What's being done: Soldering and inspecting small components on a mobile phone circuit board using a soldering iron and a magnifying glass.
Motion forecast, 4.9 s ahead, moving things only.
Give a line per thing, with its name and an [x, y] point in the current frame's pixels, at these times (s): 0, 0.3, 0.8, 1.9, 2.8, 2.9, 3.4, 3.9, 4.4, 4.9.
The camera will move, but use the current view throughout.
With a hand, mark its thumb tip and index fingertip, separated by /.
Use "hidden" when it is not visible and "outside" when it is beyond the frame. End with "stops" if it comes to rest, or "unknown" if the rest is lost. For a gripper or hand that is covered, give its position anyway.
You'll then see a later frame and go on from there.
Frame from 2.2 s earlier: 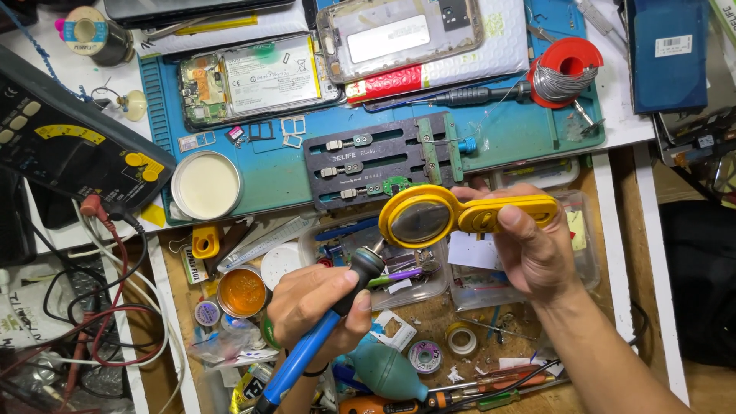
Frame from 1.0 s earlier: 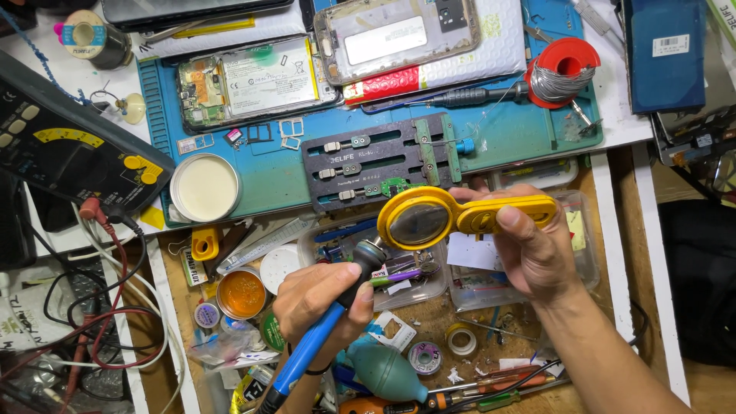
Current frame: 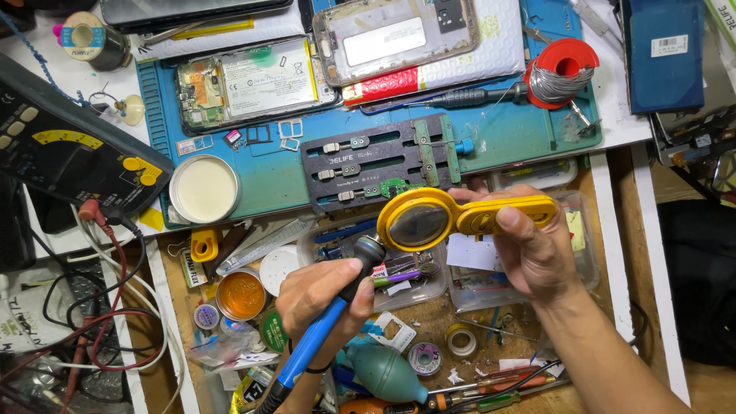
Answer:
blue-handled soldering iron: [336, 309] [337, 309] [337, 309] [343, 311] [350, 316] stops
left hand: [367, 280]/[357, 267] [368, 279]/[356, 266] [369, 279]/[357, 266] [376, 281]/[361, 268] [380, 288]/[366, 273] stops

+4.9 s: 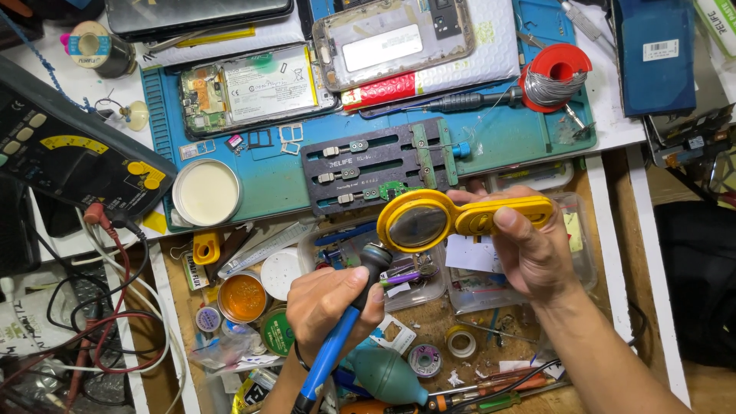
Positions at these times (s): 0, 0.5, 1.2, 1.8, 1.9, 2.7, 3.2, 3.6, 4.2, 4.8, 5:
blue-handled soldering iron: [350, 316] [342, 322] [348, 319] [348, 318] [348, 318] [309, 330] [256, 323] [274, 325] [281, 324] stops
yellow magnifying glass: [455, 220] [457, 219] [457, 220] [457, 220] [457, 220] [479, 216] [528, 192] [464, 223] stops
left hand: [379, 290]/[365, 275] [372, 293]/[358, 279] [378, 292]/[365, 277] [378, 290]/[365, 278] [378, 292]/[365, 276] [338, 307]/[325, 295] [277, 306]/[269, 291] [300, 308]/[294, 295] [308, 306]/[303, 297] stops
right hand: [498, 214]/[489, 206] [499, 215]/[491, 204] [499, 215]/[491, 205] [498, 215]/[489, 207] [498, 214]/[489, 206] [520, 210]/[509, 200] [566, 187]/[551, 190] [503, 217]/[491, 207] [502, 216]/[489, 207] [504, 213]/[495, 206] [505, 212]/[497, 206]

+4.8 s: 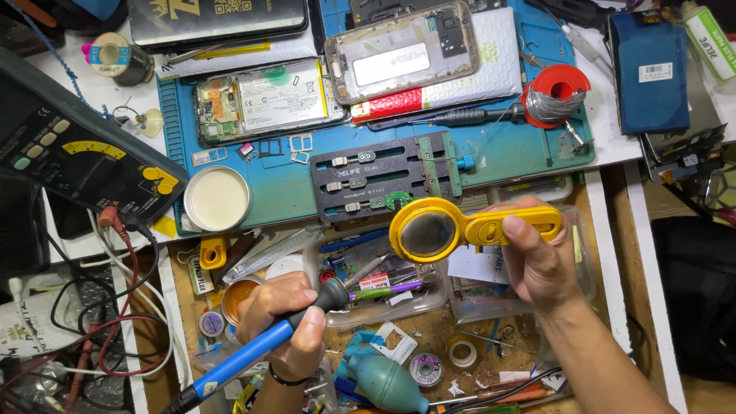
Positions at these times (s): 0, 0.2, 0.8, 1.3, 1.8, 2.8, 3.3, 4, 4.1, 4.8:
blue-handled soldering iron: [287, 327] [288, 327] [289, 326] [290, 327] [289, 328] [290, 327] [273, 328] [315, 257] [314, 254] [378, 277]
yellow magnifying glass: [468, 229] [469, 228] [469, 228] [471, 227] [465, 229] [465, 228] [588, 183] [554, 174] [547, 173] [540, 171]
left hand: [317, 309]/[311, 302] [317, 309]/[312, 302] [317, 309]/[313, 302] [317, 311]/[311, 301] [316, 312]/[310, 301] [317, 312]/[312, 302] [296, 313]/[289, 297] [334, 236]/[339, 226] [334, 232]/[340, 222] [405, 252]/[400, 236]
right hand: [507, 223]/[498, 216] [507, 222]/[499, 216] [508, 222]/[498, 215] [511, 222]/[504, 217] [507, 224]/[500, 215] [509, 223]/[502, 214] [628, 184]/[599, 178] [602, 175]/[584, 174] [599, 176]/[582, 174] [589, 175]/[578, 168]

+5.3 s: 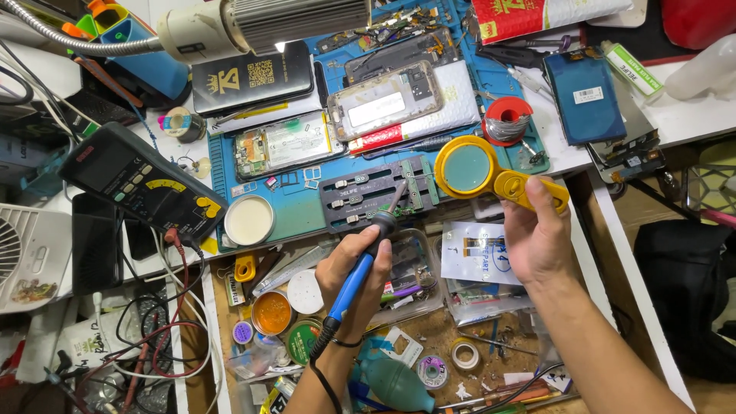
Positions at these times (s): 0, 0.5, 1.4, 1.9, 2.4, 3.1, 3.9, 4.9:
blue-handled soldering iron: [367, 261] [359, 261] [449, 265] [459, 251] [464, 255] [481, 257] [466, 291] [605, 208]
yellow magnifying glass: [499, 182] [502, 180] [452, 376] [446, 337] [441, 314] [472, 340] [501, 393] [308, 293]
left hand: [385, 240]/[380, 229] [377, 241]/[372, 227] [458, 285]/[486, 246] [464, 274]/[496, 240] [445, 269]/[496, 249] [498, 391]/[504, 347] outside/[508, 396] [354, 313]/[338, 265]
right hand: [535, 178]/[530, 174] [538, 178]/[533, 177] [480, 344]/[455, 338] [478, 307]/[455, 305] [477, 289]/[456, 285] [522, 290]/[474, 299] [509, 329]/[442, 298] [588, 194]/[589, 193]

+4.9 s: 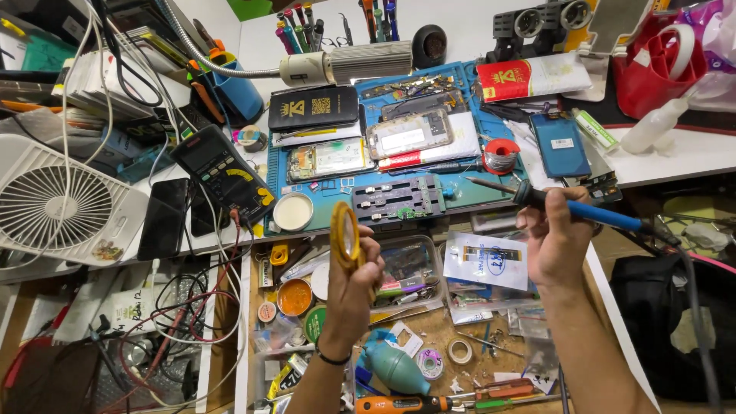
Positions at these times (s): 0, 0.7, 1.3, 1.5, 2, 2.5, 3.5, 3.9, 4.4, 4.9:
blue-handled soldering iron: [563, 206] [528, 204] [549, 208] [535, 175] [457, 33] [448, 26] [443, 12] [444, 11] [449, 18] [471, 21]
yellow magnifying glass: [346, 244] [326, 239] [322, 242] [322, 241] [333, 245] [328, 245] [317, 246] stops
left hand: [378, 262]/[370, 228] [338, 251]/[338, 223] [335, 255]/[335, 227] [335, 254]/[336, 226] [341, 256]/[338, 229] [336, 253]/[336, 230] [328, 253]/[327, 228] stops
right hand: [550, 193]/[554, 198] [505, 193]/[511, 181] [540, 191]/[525, 197] [518, 151]/[519, 156] [445, 36]/[448, 40] [442, 36]/[445, 39] [437, 25]/[440, 30] [439, 23]/[443, 28] [442, 18]/[449, 27] [467, 19]/[473, 28]

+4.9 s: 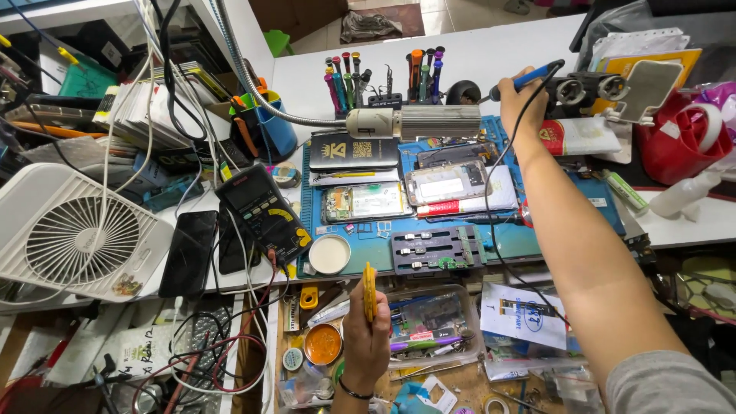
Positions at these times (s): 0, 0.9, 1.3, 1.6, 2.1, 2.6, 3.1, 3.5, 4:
blue-handled soldering iron: [514, 85] [651, 158] [638, 244] [592, 258] [564, 269] [563, 270] [557, 273] [550, 278] [545, 277]
yellow magnifying glass: [369, 292] [372, 291] [376, 287] [401, 268] [441, 294] [442, 293] [446, 298] [427, 291] [412, 285]
left hand: [382, 307]/[377, 278] [384, 309]/[378, 278] [383, 318]/[365, 269] [412, 291]/[380, 251] [449, 310]/[438, 284] [445, 310]/[434, 282] [447, 318]/[434, 295] [434, 309]/[414, 288] [420, 304]/[400, 284]
right hand: [510, 83]/[515, 91] [621, 139]/[610, 148] [609, 226]/[615, 222] [569, 242]/[567, 234] [544, 259]/[545, 259] [541, 259]/[548, 257] [533, 262]/[541, 259] [527, 267]/[532, 262] [524, 267]/[530, 264]

